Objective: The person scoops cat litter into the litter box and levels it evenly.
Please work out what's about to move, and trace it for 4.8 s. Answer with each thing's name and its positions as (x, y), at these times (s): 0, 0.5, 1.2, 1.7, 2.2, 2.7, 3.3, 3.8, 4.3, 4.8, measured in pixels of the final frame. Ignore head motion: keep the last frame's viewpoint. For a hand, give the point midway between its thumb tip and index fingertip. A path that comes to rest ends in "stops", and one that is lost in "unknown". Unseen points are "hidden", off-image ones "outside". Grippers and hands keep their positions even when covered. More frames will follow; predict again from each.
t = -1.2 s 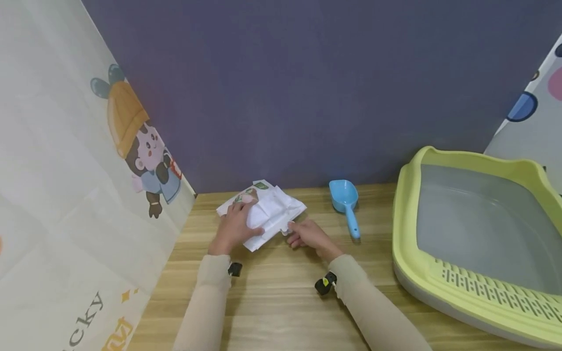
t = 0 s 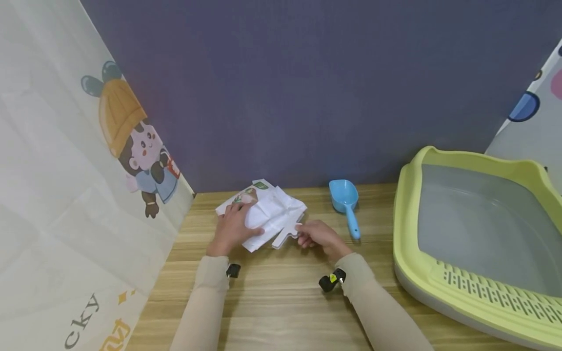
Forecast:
white cat litter bag: (263, 212) (262, 212) (262, 212) (264, 211) (262, 207) (259, 226) (261, 226) stops
white sealing clip: (288, 229) (310, 221) (314, 220) (312, 218) (310, 225) stops
blue plastic scoop: (346, 200) (346, 200) (346, 200) (346, 200) (346, 200) (346, 200) (345, 210) (344, 211) (340, 208) (326, 197)
left hand: (260, 216) (261, 216) (261, 215) (264, 215) (290, 224) (285, 247) (286, 249) (282, 250) (273, 247) (264, 244)
right hand: (299, 234) (317, 225) (321, 224) (322, 217) (325, 206) (344, 213) (357, 226) (345, 235) (344, 228) (336, 219)

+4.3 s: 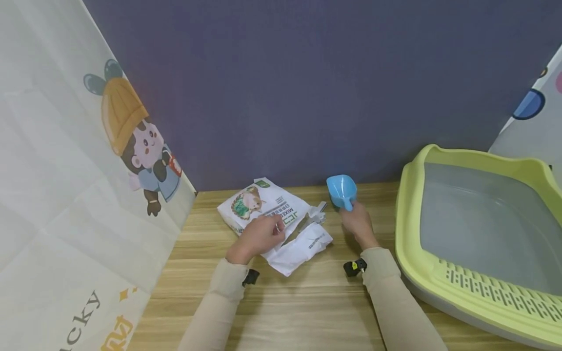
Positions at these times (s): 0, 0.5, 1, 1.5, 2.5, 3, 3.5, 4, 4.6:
blue plastic scoop: (343, 195) (330, 184) (326, 184) (333, 220) (314, 224) (308, 223) (309, 228) stops
left hand: (283, 235) (275, 233) (276, 226) (277, 221) (280, 225) (276, 228) (274, 223) stops
right hand: (349, 213) (341, 204) (347, 197) (364, 223) (334, 225) (325, 222) (331, 232) (329, 229) (324, 226)

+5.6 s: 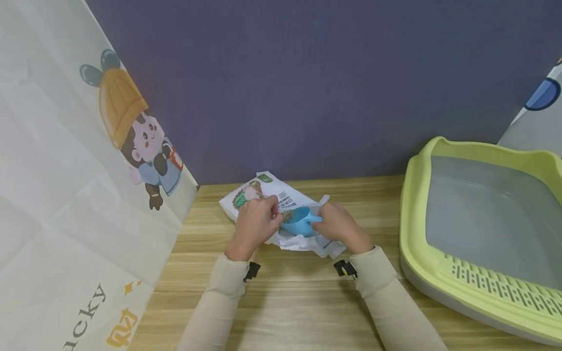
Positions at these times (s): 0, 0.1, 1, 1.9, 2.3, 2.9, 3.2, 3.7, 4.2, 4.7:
blue plastic scoop: (301, 221) (301, 221) (300, 219) (298, 220) (298, 221) (298, 221) (300, 221) (305, 221) (308, 211) (310, 208)
right hand: (322, 226) (321, 226) (317, 226) (318, 233) (323, 239) (323, 240) (321, 236) (332, 231) (335, 222) (333, 220)

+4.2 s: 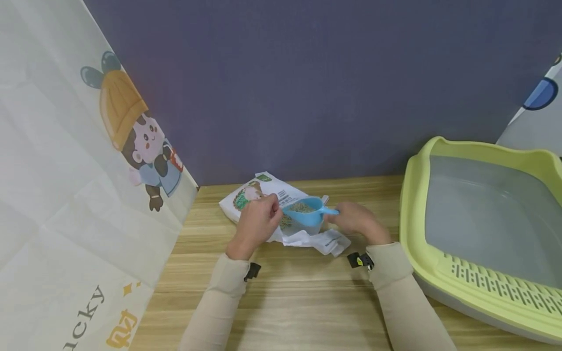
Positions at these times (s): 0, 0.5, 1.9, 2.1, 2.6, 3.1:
blue plastic scoop: (308, 212) (310, 208) (347, 185) (347, 180) (385, 179) (440, 175)
left hand: (278, 212) (282, 212) (283, 212) (282, 214) (274, 223) (270, 222)
right hand: (335, 222) (334, 220) (375, 203) (374, 200) (416, 202) (478, 201)

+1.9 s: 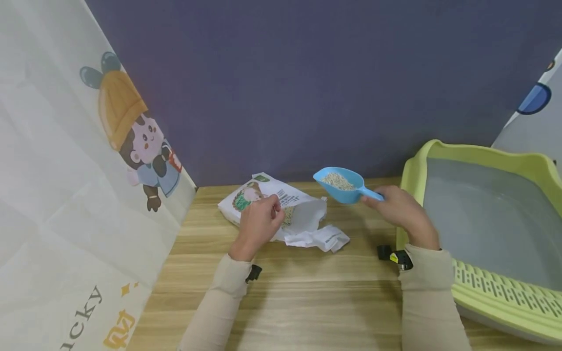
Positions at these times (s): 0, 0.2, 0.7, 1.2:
blue plastic scoop: (344, 186) (344, 182) (382, 181) (435, 177)
left hand: (281, 213) (280, 215) (272, 224) (268, 223)
right hand: (372, 204) (370, 201) (412, 203) (473, 203)

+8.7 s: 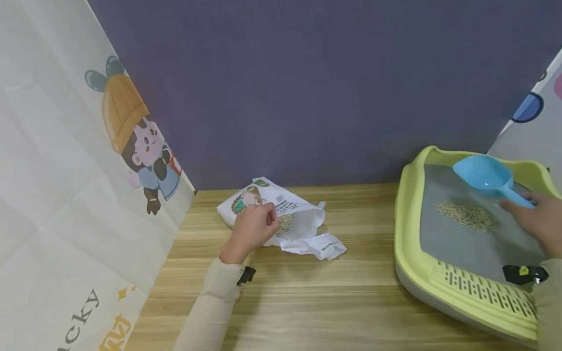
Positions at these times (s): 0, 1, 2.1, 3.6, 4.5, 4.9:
blue plastic scoop: hidden (375, 208) (316, 229) (297, 223) stops

